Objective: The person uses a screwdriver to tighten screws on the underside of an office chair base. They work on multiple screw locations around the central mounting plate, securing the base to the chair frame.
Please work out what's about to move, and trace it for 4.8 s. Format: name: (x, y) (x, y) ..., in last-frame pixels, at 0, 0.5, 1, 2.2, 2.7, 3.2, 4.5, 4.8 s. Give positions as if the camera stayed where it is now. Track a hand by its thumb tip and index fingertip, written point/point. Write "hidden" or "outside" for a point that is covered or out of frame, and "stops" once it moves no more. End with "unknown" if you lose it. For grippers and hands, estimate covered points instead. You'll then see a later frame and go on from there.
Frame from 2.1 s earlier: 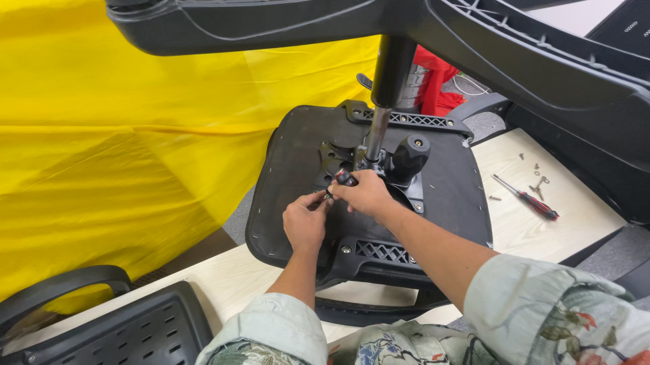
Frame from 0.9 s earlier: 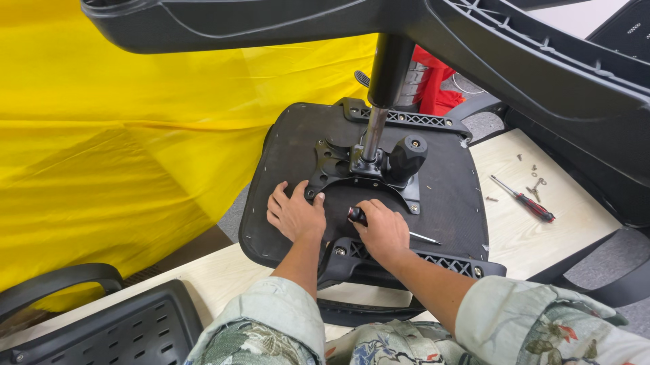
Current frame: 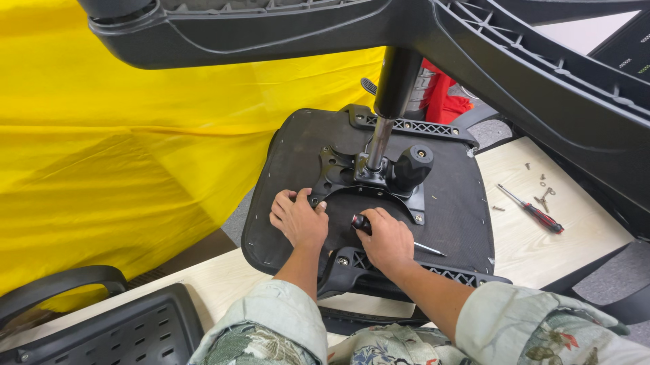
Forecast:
screwdriver with dark red and black handle: (393, 235) (359, 210) (353, 206) (343, 201) (341, 200) (339, 197) (340, 202) (342, 202)
left hand: (323, 206)/(309, 194) (330, 217)/(310, 197) (329, 220)/(314, 206) (336, 226)/(301, 196) (337, 224)/(304, 199) (319, 212)/(303, 201) (319, 207)/(307, 199) (320, 206)/(314, 197)
right hand: (359, 231)/(361, 220) (328, 199)/(332, 202) (325, 195)/(329, 191) (322, 204)/(327, 197) (322, 202)/(328, 196) (318, 203)/(327, 195) (326, 211)/(326, 207) (326, 211)/(326, 207)

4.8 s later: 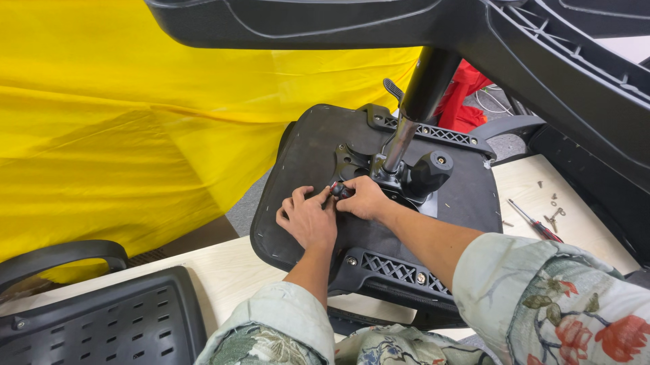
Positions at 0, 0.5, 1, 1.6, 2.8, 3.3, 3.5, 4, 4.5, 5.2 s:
screwdriver with dark red and black handle: (354, 198) (372, 186) (362, 149) (347, 157) (346, 160) (340, 161) (337, 162) (335, 162) (337, 165) (340, 161)
left hand: (333, 199)/(328, 190) (328, 197)/(323, 191) (328, 197)/(321, 193) (327, 196)/(322, 191) (327, 197)/(322, 192) (324, 211)/(307, 202) (325, 212)/(306, 201) (324, 214)/(308, 204) (343, 177)/(324, 156) (340, 176)/(321, 156)
right hand: (338, 205)/(338, 201) (362, 150)/(360, 162) (354, 136)/(366, 136) (350, 144)/(360, 124) (340, 151)/(355, 114) (338, 144)/(342, 115) (338, 148)/(341, 112) (331, 152)/(341, 116) (326, 148)/(345, 128) (338, 145)/(336, 117)

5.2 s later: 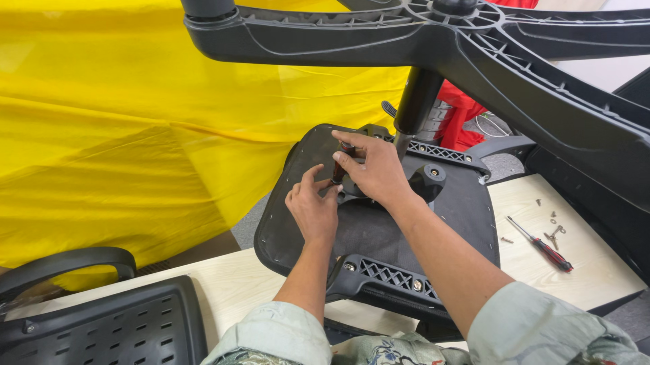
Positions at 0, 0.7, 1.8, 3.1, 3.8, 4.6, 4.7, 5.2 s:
left hand: (339, 188)/(321, 168) (301, 219)/(257, 223) (301, 220)/(261, 226) stops
right hand: (336, 158)/(334, 132) (332, 165)/(327, 134) (330, 159)/(346, 148) (325, 169)/(338, 140) (334, 171)/(343, 135) (349, 165)/(341, 142) (342, 171)/(330, 144) (339, 167)/(334, 144)

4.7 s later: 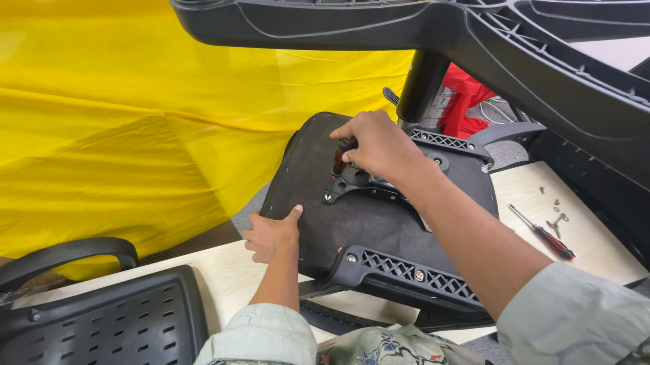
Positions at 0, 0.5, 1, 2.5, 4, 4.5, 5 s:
left hand: (301, 210)/(257, 217) (300, 211)/(258, 219) (303, 211)/(258, 229) (307, 215)/(278, 232) stops
right hand: (345, 161)/(332, 132) (342, 156)/(336, 132) (352, 161)/(337, 142) (354, 171)/(340, 161) (340, 173)/(347, 166) (348, 167)/(336, 163) (346, 175)/(338, 169)

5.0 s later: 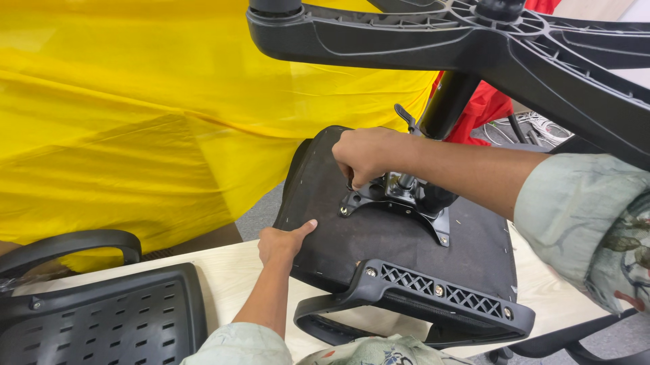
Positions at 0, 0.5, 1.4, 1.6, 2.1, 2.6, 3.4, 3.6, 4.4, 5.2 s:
left hand: (315, 224)/(280, 239) (315, 226)/(284, 240) (315, 224)/(280, 242) (315, 224)/(277, 241) (315, 225)/(278, 241) (315, 224)/(276, 240) (316, 226)/(278, 241) (314, 226)/(280, 243) (342, 203)/(327, 187) (351, 190)/(340, 174)
right hand: (359, 186)/(351, 179) (355, 185)/(365, 182) (357, 178)/(342, 171) (358, 177)/(343, 179) (358, 180)/(345, 174) (337, 167)/(365, 176) (362, 167)/(354, 152) (354, 170)/(341, 145) (332, 172)/(360, 166) (347, 166)/(334, 138)

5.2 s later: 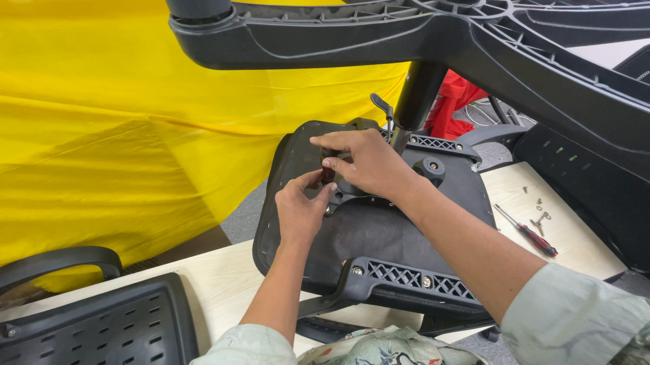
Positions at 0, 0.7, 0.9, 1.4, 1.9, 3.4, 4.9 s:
left hand: (334, 187)/(321, 172) (321, 190)/(300, 178) (294, 217)/(252, 228) (302, 228)/(277, 244) stops
right hand: (326, 164)/(311, 137) (331, 165)/(326, 142) (324, 168)/(314, 145) (348, 181)/(328, 174) (343, 178)/(328, 178) (340, 169)/(324, 166) (345, 178)/(340, 168)

